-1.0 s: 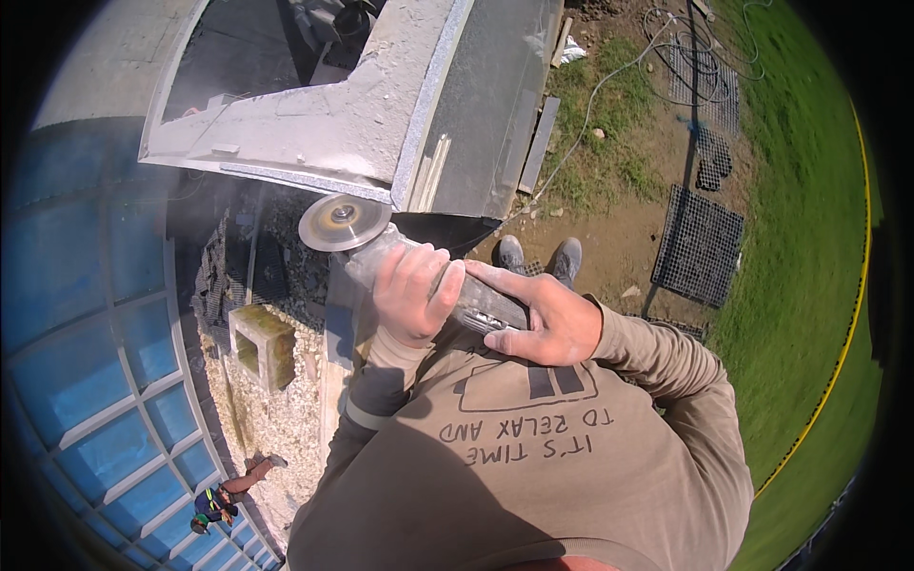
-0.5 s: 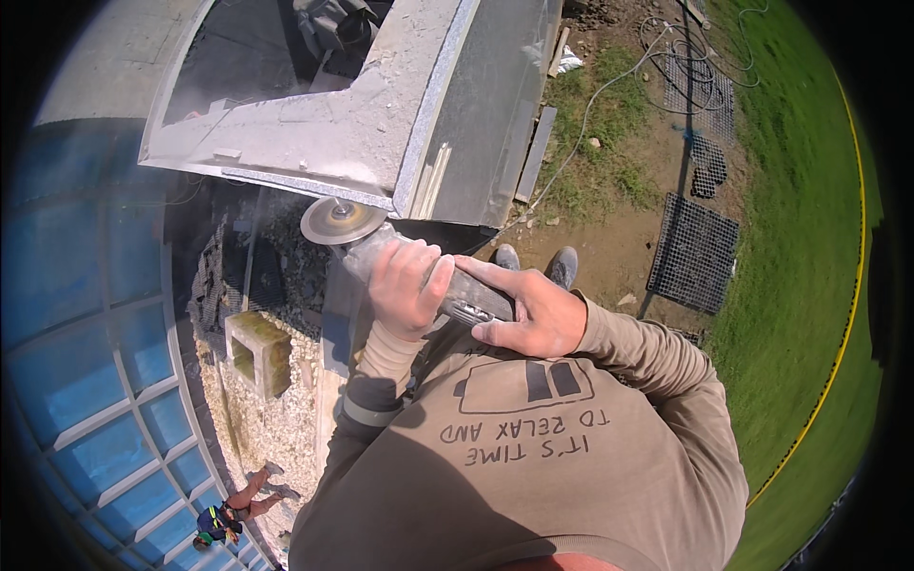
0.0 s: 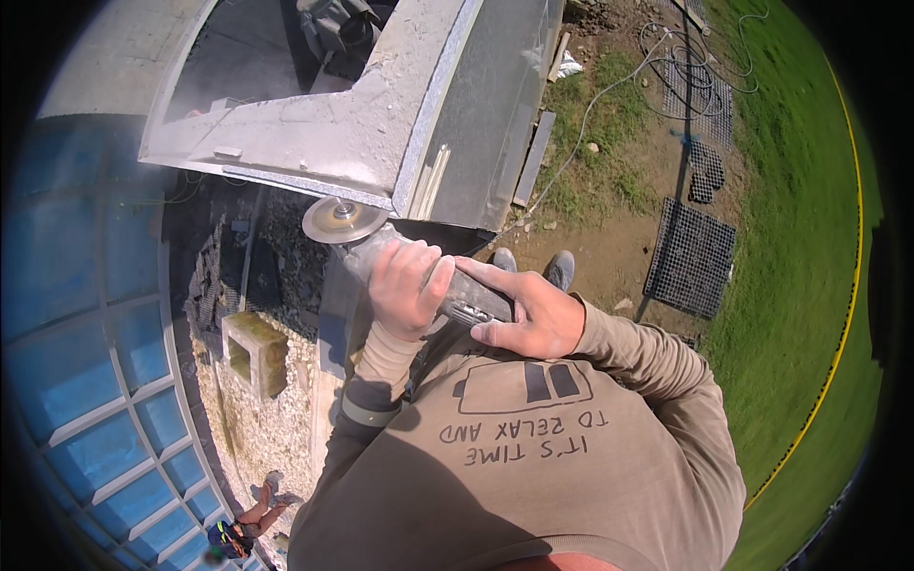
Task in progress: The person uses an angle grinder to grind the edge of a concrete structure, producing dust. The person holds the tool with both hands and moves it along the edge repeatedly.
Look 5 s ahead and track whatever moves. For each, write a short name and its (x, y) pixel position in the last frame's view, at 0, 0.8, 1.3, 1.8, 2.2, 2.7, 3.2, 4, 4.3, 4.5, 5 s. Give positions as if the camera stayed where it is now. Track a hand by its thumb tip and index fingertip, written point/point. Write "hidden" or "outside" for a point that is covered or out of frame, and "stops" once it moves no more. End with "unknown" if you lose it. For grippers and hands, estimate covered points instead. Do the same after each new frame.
dusty gray angle grinder: (397, 264) (399, 261) (394, 261) (391, 262) (395, 265) (396, 267) (390, 260) (354, 248) (351, 245) (374, 251) (390, 258)
left hand: (444, 274)/(449, 260) (446, 272)/(453, 259) (440, 271)/(448, 257) (437, 273)/(442, 256) (443, 276)/(450, 264) (445, 278)/(454, 265) (436, 271)/(442, 256) (396, 255)/(397, 236) (391, 251)/(394, 234) (418, 260)/(422, 242) (440, 267)/(444, 250)
right hand: (481, 336)/(459, 260) (485, 332)/(463, 253) (484, 336)/(462, 267) (474, 332)/(450, 255) (480, 338)/(457, 261) (487, 342)/(467, 269) (475, 332)/(452, 257) (429, 309)/(403, 240) (423, 304)/(404, 237) (458, 318)/(434, 246) (478, 326)/(455, 250)

